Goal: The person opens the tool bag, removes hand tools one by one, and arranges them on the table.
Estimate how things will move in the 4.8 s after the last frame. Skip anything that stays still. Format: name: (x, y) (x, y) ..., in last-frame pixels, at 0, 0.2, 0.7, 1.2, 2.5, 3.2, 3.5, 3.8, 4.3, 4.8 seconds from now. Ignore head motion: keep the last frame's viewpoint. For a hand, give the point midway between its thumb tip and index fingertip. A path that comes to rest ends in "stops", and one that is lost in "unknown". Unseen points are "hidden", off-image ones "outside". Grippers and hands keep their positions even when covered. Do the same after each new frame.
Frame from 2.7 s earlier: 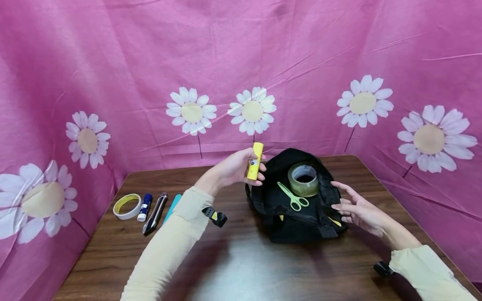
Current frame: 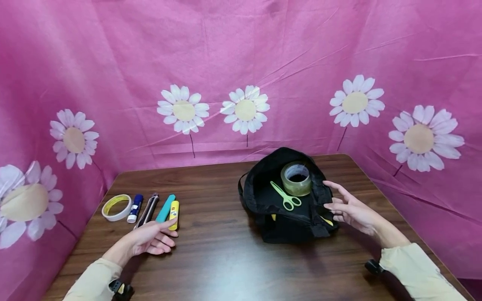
left hand: (179, 230) (178, 232) (178, 235) (190, 222) (290, 151) (304, 159) (298, 167) (292, 171) (286, 173) (284, 174)

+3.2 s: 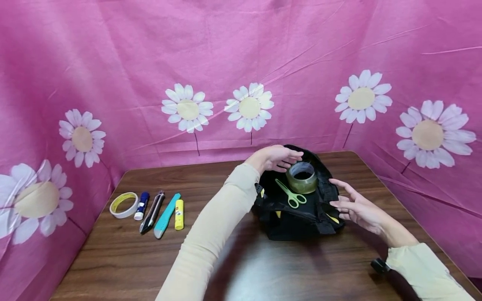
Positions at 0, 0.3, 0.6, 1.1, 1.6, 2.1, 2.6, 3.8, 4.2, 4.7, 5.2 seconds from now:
light green scissors: (291, 194) (291, 194) (291, 194) (291, 194) (290, 194) (293, 194) (291, 194) (296, 187) (290, 180) (264, 177) (213, 192)
left hand: (308, 157) (302, 165) (297, 168) (291, 171) (289, 172) (292, 177) (296, 178) (307, 173) (305, 164) (275, 161) (223, 177)

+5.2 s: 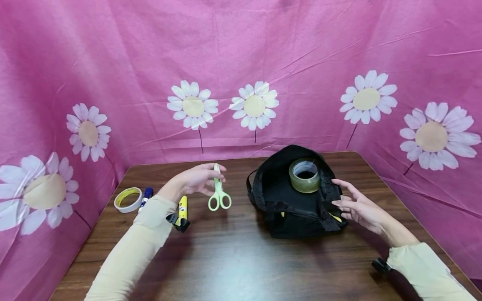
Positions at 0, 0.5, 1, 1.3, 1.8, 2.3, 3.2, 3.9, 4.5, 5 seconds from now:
light green scissors: (218, 189) (201, 207) (198, 213) stops
left hand: (228, 174) (209, 194) (202, 200) (203, 200) (200, 196) (201, 190) (241, 170) (313, 153) (319, 163) (309, 173)

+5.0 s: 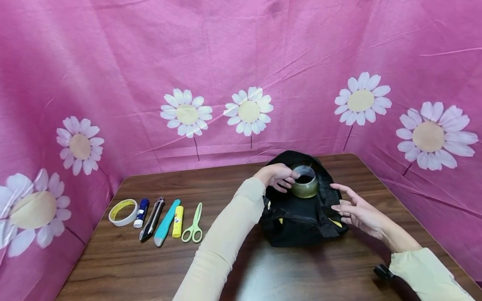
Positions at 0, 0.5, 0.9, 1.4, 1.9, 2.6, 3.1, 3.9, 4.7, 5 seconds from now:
wide roll of clear packing tape: (304, 181) (304, 181) (304, 181) (302, 181) (301, 181) (308, 175) (271, 162) (217, 202) (221, 209) (220, 208)
left hand: (306, 177) (301, 181) (302, 186) (303, 188) (300, 187) (302, 174) (264, 164) (212, 207) (216, 211) (217, 210)

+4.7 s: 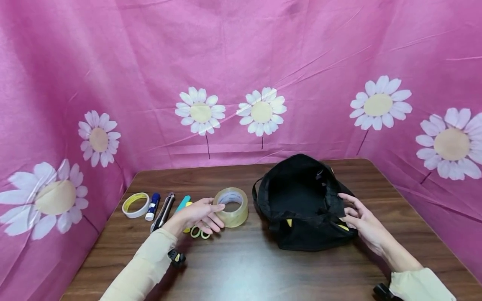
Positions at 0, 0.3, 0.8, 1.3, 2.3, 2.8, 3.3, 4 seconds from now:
left hand: (226, 210) (227, 209) (214, 190) (190, 163) (303, 151) (328, 177) (331, 181) (342, 180)
right hand: (345, 208) (345, 208) (358, 186) (366, 159) (353, 170) (350, 178) (350, 181) (357, 180)

